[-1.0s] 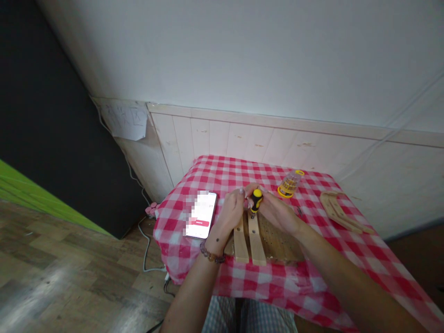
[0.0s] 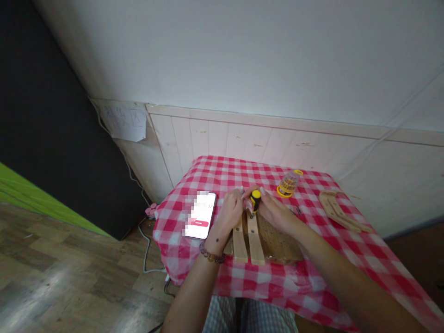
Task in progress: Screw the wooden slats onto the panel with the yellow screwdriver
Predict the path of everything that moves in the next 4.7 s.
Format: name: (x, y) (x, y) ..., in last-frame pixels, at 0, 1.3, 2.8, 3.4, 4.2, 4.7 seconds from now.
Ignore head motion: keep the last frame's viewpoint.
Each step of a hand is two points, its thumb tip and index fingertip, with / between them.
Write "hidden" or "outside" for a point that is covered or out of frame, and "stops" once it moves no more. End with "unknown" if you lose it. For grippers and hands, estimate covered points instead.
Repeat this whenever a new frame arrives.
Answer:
left hand: (242, 189)/(246, 203) (242, 187)/(245, 204) (241, 186)/(245, 204) (240, 189)/(248, 199) (240, 188)/(250, 199) (256, 196)/(257, 201)
right hand: (259, 188)/(244, 198) (256, 196)/(250, 192) (256, 195)/(252, 196) (251, 199)/(242, 195) (248, 194)/(266, 198) (251, 186)/(271, 197)

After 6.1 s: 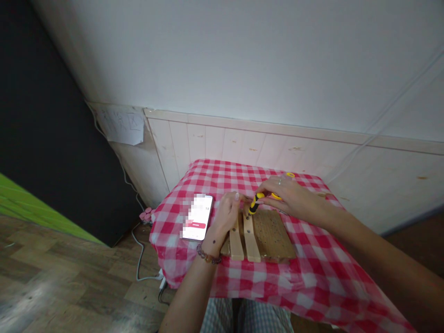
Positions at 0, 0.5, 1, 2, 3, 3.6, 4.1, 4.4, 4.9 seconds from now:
left hand: (237, 191)/(251, 203) (258, 206)/(257, 202) (258, 207)/(258, 206) (248, 198)/(253, 202) (239, 194)/(252, 203) (258, 205)/(255, 206) (235, 194)/(252, 202) (259, 207)/(256, 206) (252, 200)/(254, 204)
right hand: (256, 196)/(260, 198) (251, 191)/(271, 197) (257, 197)/(252, 191) (250, 191)/(270, 199) (252, 197)/(265, 197) (257, 194)/(251, 187) (251, 197)/(262, 197) (250, 191)/(272, 199) (259, 198)/(254, 197)

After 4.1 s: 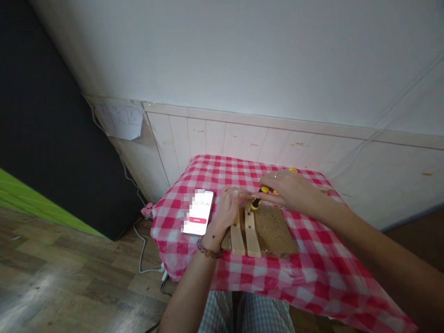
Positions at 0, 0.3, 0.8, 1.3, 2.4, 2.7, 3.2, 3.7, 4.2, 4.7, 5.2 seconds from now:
left hand: (237, 189)/(254, 198) (260, 203)/(258, 201) (254, 195)/(256, 200) (258, 201)/(256, 200) (259, 203)/(257, 202) (258, 205)/(256, 202) (246, 190)/(255, 195) (235, 185)/(251, 195) stops
right hand: (253, 192)/(264, 192) (251, 186)/(274, 194) (260, 193)/(256, 192) (253, 187)/(271, 194) (249, 193)/(268, 194) (246, 190)/(261, 190) (256, 195)/(264, 194) (250, 190)/(266, 192) (254, 193)/(252, 199) (250, 188)/(258, 189) (252, 196)/(254, 197)

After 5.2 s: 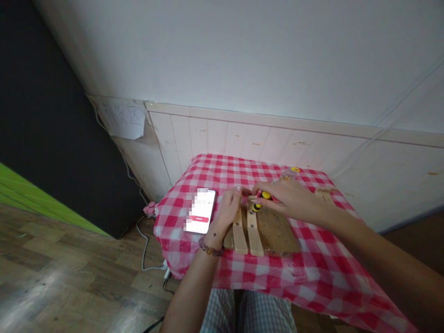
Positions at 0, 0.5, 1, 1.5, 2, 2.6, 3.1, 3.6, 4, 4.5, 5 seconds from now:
yellow and black screwdriver: (259, 203) (260, 199) (322, 192) (380, 243) (429, 252) (407, 229) (385, 230) (378, 305) (374, 312) (375, 250) (330, 225)
curved wooden slat: (330, 209) (330, 209) (330, 209) (330, 209) (330, 209) (333, 209) (328, 204) (273, 224) (270, 224) (269, 226) (268, 228)
left hand: (240, 185)/(252, 195) (240, 185)/(252, 193) (242, 183)/(253, 190) (253, 247)/(252, 240) (232, 242)/(252, 240) (236, 246)/(246, 236) (236, 260)/(245, 253) (258, 269)/(268, 263) (277, 259)/(282, 243) (275, 250)/(281, 243) (275, 251)/(281, 245)
right hand: (254, 195)/(256, 196) (250, 183)/(264, 196) (319, 181)/(309, 189) (356, 210)/(355, 223) (364, 209)/(364, 209) (348, 216)/(344, 212) (351, 222)/(334, 211) (316, 255)/(283, 238) (303, 256)/(276, 247) (312, 242)/(304, 226) (307, 229)/(302, 226)

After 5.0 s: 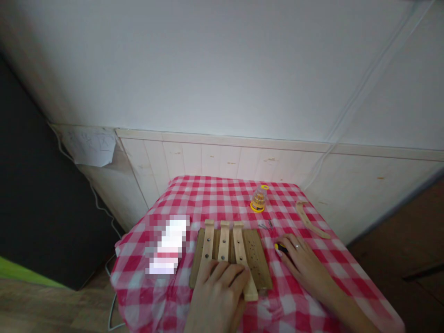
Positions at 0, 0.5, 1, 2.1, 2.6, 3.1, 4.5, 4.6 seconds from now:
left hand: (245, 283)/(250, 274) (239, 281)/(249, 271) stops
right hand: (280, 249)/(276, 245) (264, 222)/(265, 224) (260, 221)/(262, 225) (244, 234)/(240, 236) stops

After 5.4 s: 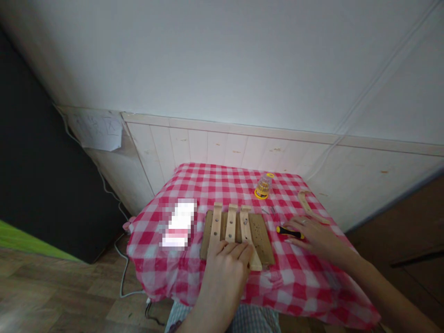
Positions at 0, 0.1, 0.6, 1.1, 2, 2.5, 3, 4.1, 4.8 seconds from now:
yellow and black screwdriver: (291, 233) (288, 232) (269, 203) (256, 203) (255, 204) (256, 202) (252, 204) stops
right hand: (287, 231)/(283, 227) (287, 231)/(283, 229) (270, 200)/(271, 185) (259, 201)/(258, 186) (258, 200)/(258, 188) (258, 201)/(258, 187) (255, 201)/(252, 192) (255, 198)/(253, 196) (258, 195)/(252, 198)

